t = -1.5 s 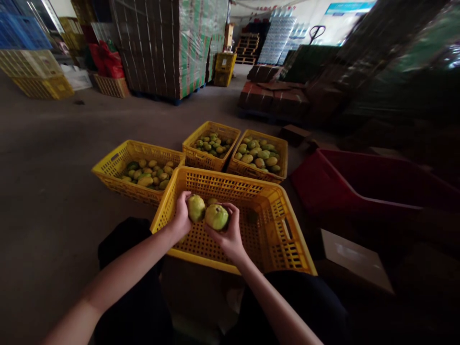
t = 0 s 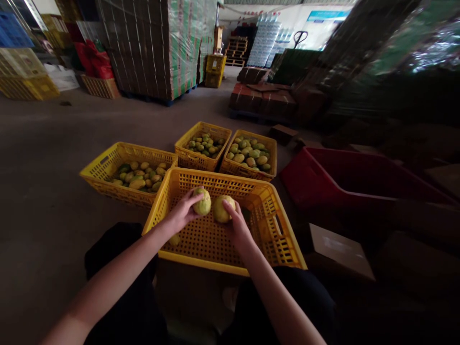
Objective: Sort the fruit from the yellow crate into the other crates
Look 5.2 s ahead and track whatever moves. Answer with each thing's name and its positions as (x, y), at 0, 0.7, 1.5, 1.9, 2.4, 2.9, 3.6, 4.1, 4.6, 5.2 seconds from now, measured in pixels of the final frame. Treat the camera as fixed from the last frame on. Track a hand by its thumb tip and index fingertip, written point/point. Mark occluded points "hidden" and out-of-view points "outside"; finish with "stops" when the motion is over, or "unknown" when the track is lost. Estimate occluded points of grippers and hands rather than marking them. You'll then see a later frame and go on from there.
small yellow-green papaya: (202, 201) (203, 199) (194, 200) (198, 200) (195, 203) (199, 208) (200, 213) (201, 198) (206, 202) (207, 203)
large yellow-green papaya: (224, 209) (227, 203) (213, 207) (215, 208) (214, 208) (218, 212) (221, 216) (226, 205) (233, 207) (229, 205)
left hand: (203, 196)/(202, 189) (204, 203)/(199, 187) (195, 189)/(200, 191) (195, 187)/(201, 190) (200, 195)/(202, 192) (196, 191)/(203, 201) (202, 197)/(212, 211) (209, 205)/(201, 193) (211, 213)/(208, 195) (214, 214)/(207, 195)
right hand: (222, 201)/(225, 200) (221, 217)/(232, 198) (223, 209)/(219, 206) (222, 207)/(217, 206) (221, 205)/(219, 206) (223, 200)/(215, 202) (223, 203)/(219, 207) (220, 208)/(231, 200) (224, 213)/(241, 205) (221, 211)/(235, 200)

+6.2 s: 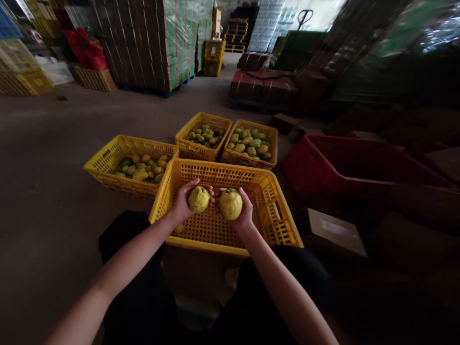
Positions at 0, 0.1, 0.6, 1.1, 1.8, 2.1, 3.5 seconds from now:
small yellow-green papaya: (198, 199) (198, 201) (197, 189) (199, 187) (194, 181) (196, 179) (207, 196)
large yellow-green papaya: (230, 204) (233, 207) (235, 196) (232, 191) (227, 190) (231, 187) (239, 191)
left hand: (199, 180)/(205, 187) (200, 182)/(203, 190) (194, 179)/(199, 177) (192, 178)/(195, 173) (190, 173)/(201, 167) (192, 168)/(204, 165) (202, 169)/(209, 173)
right hand: (236, 187)/(224, 189) (239, 188)/(226, 193) (242, 186)/(234, 185) (237, 188)/(234, 183) (233, 181)/(227, 180) (240, 177)/(231, 175) (248, 180)/(243, 181)

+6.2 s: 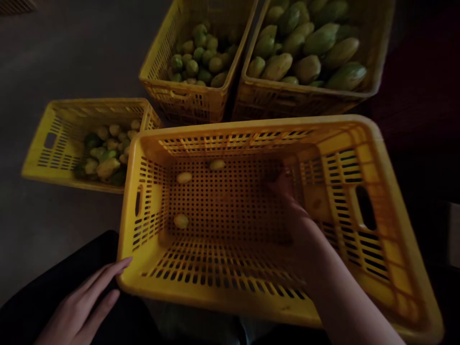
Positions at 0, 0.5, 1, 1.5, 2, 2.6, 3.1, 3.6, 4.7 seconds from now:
dark green papaya: hidden (238, 212) (266, 255) (413, 333) (398, 331) (373, 330) outside (237, 270) (187, 284)
smooth yellow papaya: (181, 221) (181, 221) (181, 221) (181, 221) (181, 221) (181, 222) (192, 206) (133, 242) (140, 249)
left hand: (116, 285)/(128, 259) (112, 296)/(130, 267) (175, 238)/(168, 239) (192, 222)/(183, 222) (213, 218)/(207, 220) (197, 218)/(188, 217) (199, 218)/(201, 198) (100, 227)/(109, 228) (113, 226)/(121, 240)

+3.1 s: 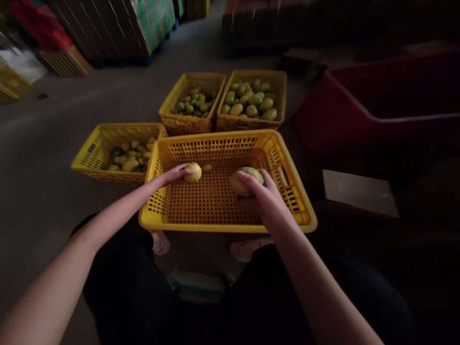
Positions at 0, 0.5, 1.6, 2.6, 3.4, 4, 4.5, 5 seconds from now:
dark green papaya: (247, 181) (208, 161) (190, 173) (203, 169) (202, 162) (204, 159) (215, 159) (203, 162)
smooth yellow papaya: (192, 172) (167, 168) (170, 170) (168, 171) (172, 166) (171, 163) (158, 164) (156, 162)
left hand: (196, 170)/(197, 169) (161, 154)/(166, 152) (164, 157)/(169, 157) (163, 154)/(173, 151) (162, 155)/(170, 152) (161, 158)/(169, 149) (149, 151)/(160, 144) (146, 157)/(156, 150)
right hand: (236, 172)/(245, 176) (217, 138)/(209, 150) (189, 156)/(192, 162) (205, 148)/(198, 154) (209, 150)/(202, 151) (212, 151)/(207, 147) (223, 146)/(209, 145) (207, 148)/(203, 151)

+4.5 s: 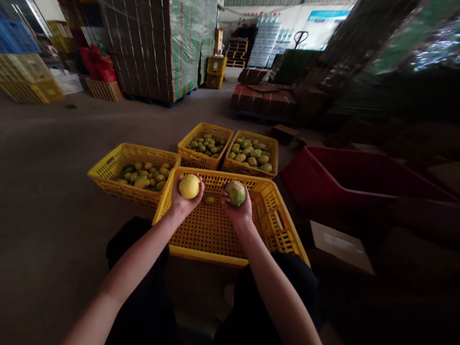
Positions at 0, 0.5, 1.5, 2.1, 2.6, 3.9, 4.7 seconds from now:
dark green papaya: (235, 194) (224, 194) (219, 196) (223, 192) (230, 191) (226, 189) (223, 193)
smooth yellow papaya: (189, 187) (183, 185) (198, 181) (192, 181) (200, 179) (206, 185) (201, 191)
left hand: (184, 176)/(195, 173) (176, 179)/(185, 175) (186, 174)/(200, 171) (185, 170)/(201, 173) (191, 171)/(204, 174) (214, 199)/(209, 176) (199, 180)/(205, 181)
right hand: (242, 185)/(233, 182) (229, 183)/(226, 185) (226, 189)/(222, 186) (229, 183)/(226, 183) (237, 179)/(229, 184) (217, 195)/(226, 182) (228, 186)/(227, 188)

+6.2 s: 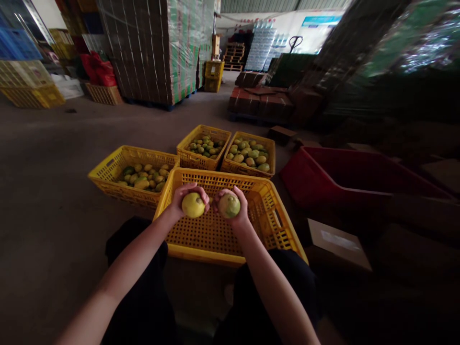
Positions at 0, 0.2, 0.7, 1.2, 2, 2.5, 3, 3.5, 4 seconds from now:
dark green papaya: (229, 205) (225, 192) (224, 199) (219, 198) (218, 193) (219, 192) (221, 187) (222, 184) (223, 183)
smooth yellow papaya: (193, 205) (191, 190) (197, 195) (195, 193) (195, 189) (193, 186) (194, 180) (201, 183) (202, 181)
left hand: (199, 184)/(201, 198) (189, 179)/(196, 176) (189, 180)/(196, 177) (188, 182)/(193, 176) (190, 185)/(197, 179) (190, 184)/(199, 181) (186, 176)/(200, 175) (201, 184)/(194, 174) (206, 189)/(203, 171)
right hand: (232, 186)/(221, 195) (233, 182)/(225, 179) (231, 185)/(226, 183) (227, 186)/(223, 183) (224, 188)/(221, 186) (224, 184)/(222, 186) (226, 180)/(223, 181) (215, 191)/(227, 176) (217, 192)/(226, 176)

